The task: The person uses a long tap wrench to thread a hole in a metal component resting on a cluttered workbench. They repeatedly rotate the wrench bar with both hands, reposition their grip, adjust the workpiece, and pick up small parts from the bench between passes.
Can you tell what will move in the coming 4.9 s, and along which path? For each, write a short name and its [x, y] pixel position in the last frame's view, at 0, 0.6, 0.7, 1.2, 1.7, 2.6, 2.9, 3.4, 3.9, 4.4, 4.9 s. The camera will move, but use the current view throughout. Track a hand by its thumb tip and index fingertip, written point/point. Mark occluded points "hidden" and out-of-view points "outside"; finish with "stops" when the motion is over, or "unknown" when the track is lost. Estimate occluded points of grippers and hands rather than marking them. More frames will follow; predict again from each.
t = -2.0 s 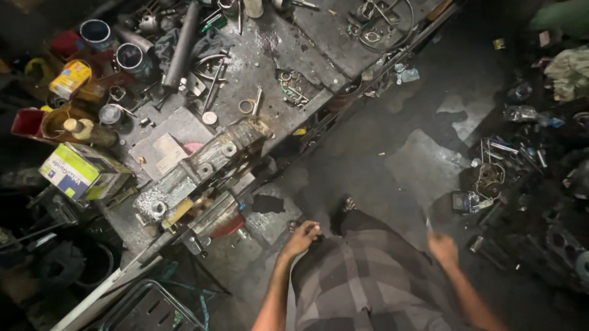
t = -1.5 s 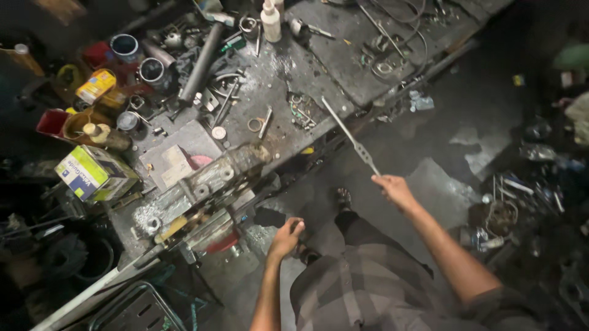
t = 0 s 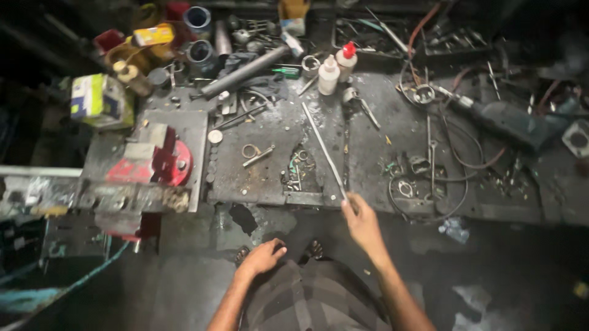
long metal tap wrench: [338, 179] [325, 136] [325, 136] [325, 136] [325, 136] [328, 142] [337, 162] [311, 257] [280, 300] [263, 322] [193, 321]
small steel threading tap: [370, 115] [370, 115] [370, 115] [368, 111] [288, 205] [244, 237] [239, 240] [213, 300] outside outside outside
left hand: [287, 248]/[284, 242] [288, 246]/[290, 241] [291, 243]/[293, 239] [299, 237]/[302, 231] [266, 212]/[276, 206] [262, 226]/[262, 226] [253, 238]/[257, 232] [256, 286]/[255, 281] [248, 323]/[259, 324] [254, 306]/[275, 296] [197, 301]/[208, 296]
right hand: [344, 203]/[342, 198] [355, 186]/[353, 177] [362, 174]/[360, 165] [364, 114]/[375, 111] [314, 194]/[308, 185] [343, 164]/[346, 166] [347, 203]/[337, 206] [313, 269]/[323, 246] [284, 313]/[295, 284] [276, 324]/[277, 310] [230, 326]/[235, 300]

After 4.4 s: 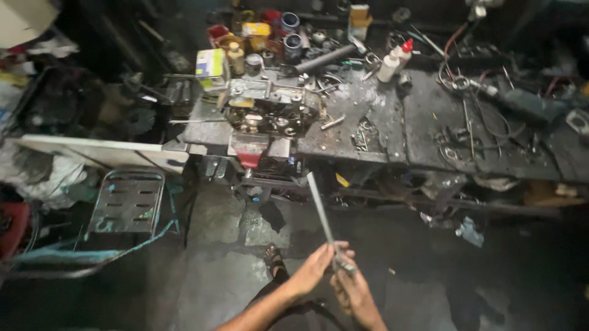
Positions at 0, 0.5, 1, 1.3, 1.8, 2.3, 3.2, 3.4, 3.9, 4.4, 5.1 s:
long metal tap wrench: [339, 259] [262, 271] [239, 247] [206, 219] [189, 88] [252, 69] [252, 72] [248, 76] [255, 71] [265, 78] [255, 69]
small steel threading tap: [345, 265] [284, 265] [262, 247] [226, 228] hidden hidden hidden hidden hidden hidden hidden
left hand: [331, 245]/[343, 244] [263, 257]/[270, 256] [248, 237]/[248, 226] [224, 215]/[221, 195] [199, 107]/[208, 71] [244, 88]/[281, 51] [253, 89]/[272, 87] [264, 98]/[263, 91] [237, 68]/[249, 72] [256, 52]/[267, 36] [250, 106]/[220, 72]
right hand: [342, 273]/[338, 265] [300, 273]/[301, 253] [271, 245]/[271, 239] [236, 231]/[239, 227] [258, 216]/[257, 213] [305, 215]/[302, 209] [290, 220]/[286, 215] [291, 223]/[289, 218] [289, 227]/[286, 221] [287, 225]/[284, 218] [277, 221]/[275, 215]

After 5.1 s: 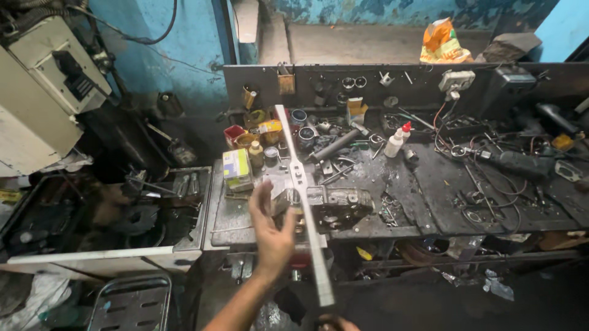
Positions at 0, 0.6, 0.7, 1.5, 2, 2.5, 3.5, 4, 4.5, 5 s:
left hand: [295, 209]/[265, 181] [293, 141]/[312, 156] [305, 137]/[315, 151] [333, 197]/[320, 182] [278, 140]/[314, 168] [331, 217]/[307, 187] [292, 171]/[273, 144] [309, 202]/[308, 193] [304, 150]/[308, 160] [348, 196]/[328, 180]
right hand: [315, 318]/[309, 310] [318, 323]/[312, 314] [319, 323]/[314, 314] outside outside/[320, 329] outside/[318, 330] outside outside outside/[320, 330] outside/[316, 329]

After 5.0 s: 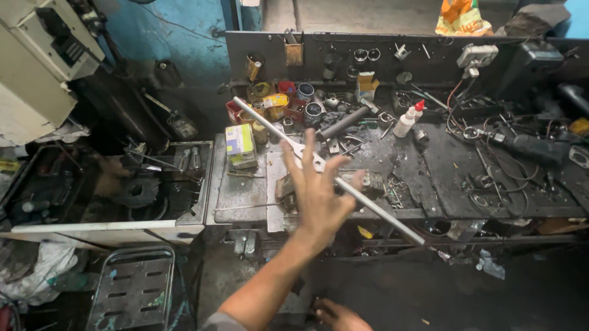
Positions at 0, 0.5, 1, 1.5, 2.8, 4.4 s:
left hand: [360, 177]/[339, 160] [291, 176]/[290, 187] [256, 122]/[247, 112] [299, 77]/[289, 52] [343, 51]/[362, 45] [331, 190]/[349, 187]
right hand: [319, 312]/[316, 302] [326, 310]/[324, 303] [359, 251]/[352, 244] [360, 254]/[336, 226] [275, 292]/[261, 250] [400, 191]/[386, 184]

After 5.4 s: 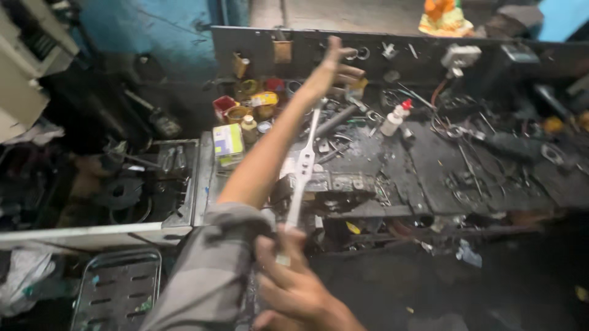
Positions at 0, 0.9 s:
left hand: [331, 26]/[356, 37] [299, 241]/[290, 187]
right hand: [285, 308]/[295, 279] [326, 103]/[316, 91]

